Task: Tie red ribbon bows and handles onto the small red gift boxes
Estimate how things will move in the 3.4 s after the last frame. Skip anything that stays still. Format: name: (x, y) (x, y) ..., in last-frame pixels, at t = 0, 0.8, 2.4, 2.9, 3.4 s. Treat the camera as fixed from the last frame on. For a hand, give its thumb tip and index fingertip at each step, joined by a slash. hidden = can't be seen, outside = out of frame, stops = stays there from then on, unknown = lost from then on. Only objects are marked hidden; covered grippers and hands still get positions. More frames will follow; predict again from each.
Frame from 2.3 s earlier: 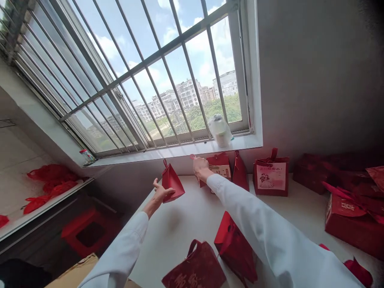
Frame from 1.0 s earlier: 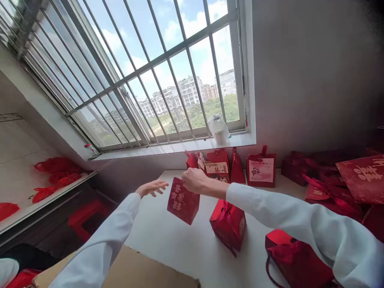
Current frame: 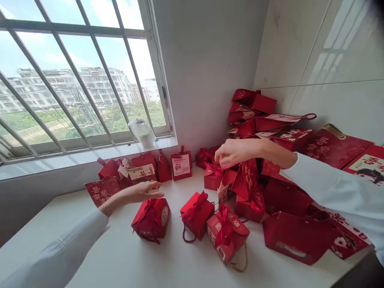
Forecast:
red floral gift bag with gold handle: (103, 191) (103, 191) (105, 200) stops
red floral gift bag: (245, 179) (244, 175) (141, 186) stops
cartoon couple gift bag: (224, 190) (224, 190) (224, 190) (227, 189) (220, 181)
left hand: (162, 193)/(161, 187) (238, 163)/(234, 137) (117, 207)/(86, 208) (192, 205)/(194, 196) (204, 205)/(201, 195)
right hand: (224, 159)/(220, 166) (253, 154)/(243, 151) (164, 167)/(164, 164) (237, 185)/(226, 174) (220, 168)/(220, 168)

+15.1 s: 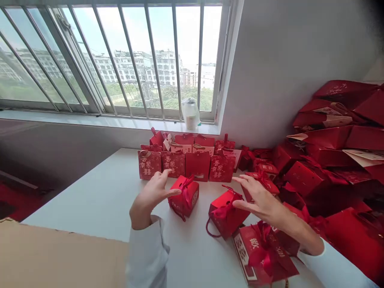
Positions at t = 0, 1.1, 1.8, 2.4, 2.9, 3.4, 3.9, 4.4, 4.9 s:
red ribbon box with red cord: (184, 196) (208, 214) (238, 226) (229, 226) (229, 226) (245, 233) (244, 235) (241, 231) (241, 232)
red ribbon box with gold cord: (264, 253) (254, 240) (270, 207) stops
right hand: (233, 199)/(232, 179) (263, 256)/(241, 223) (243, 222)/(242, 205) (237, 234)/(243, 214) (236, 235)/(235, 195) (246, 246)/(245, 200) (246, 245)/(246, 204) (248, 241)/(246, 203) (245, 243)/(244, 206)

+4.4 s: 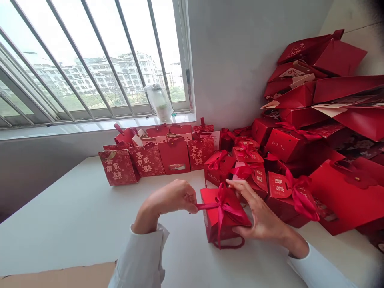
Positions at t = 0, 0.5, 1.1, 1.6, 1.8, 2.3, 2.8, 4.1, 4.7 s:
red ribbon box with red cord: (223, 214) (222, 215) (209, 209) (209, 213) (210, 211) (211, 211) (211, 211) (213, 208) (212, 208)
left hand: (197, 211)/(193, 213) (210, 210)/(196, 211) (203, 207)/(189, 210) (203, 211)/(184, 213) (200, 209)/(186, 210) (199, 212)/(190, 213) (198, 214)/(188, 209) (201, 211)/(190, 208) (200, 212)/(190, 212)
right hand: (235, 223)/(226, 182) (231, 227)/(224, 186) (221, 197)/(215, 182) (219, 187)/(211, 185) (220, 182)/(209, 182) (218, 179)/(212, 180) (217, 183)/(212, 182) (220, 180)/(213, 178) (219, 179)/(216, 175)

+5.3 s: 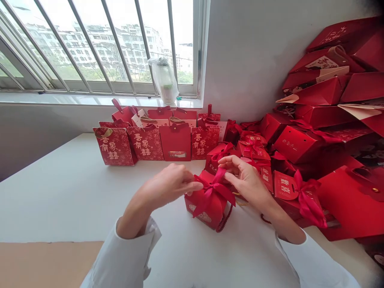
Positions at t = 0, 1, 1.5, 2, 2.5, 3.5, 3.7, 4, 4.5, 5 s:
left hand: (201, 187)/(184, 191) (202, 171)/(193, 180) (206, 171)/(198, 179) (202, 180)/(210, 180) (204, 175)/(214, 177) (204, 167)/(207, 171) (204, 166)/(207, 170) (201, 168)/(204, 173) (203, 166)/(202, 173) (208, 170)/(195, 176)
right hand: (225, 173)/(219, 165) (225, 193)/(215, 181) (229, 194)/(218, 179) (224, 191)/(217, 180) (225, 192)/(217, 180) (230, 196)/(218, 178) (228, 195)/(218, 178) stops

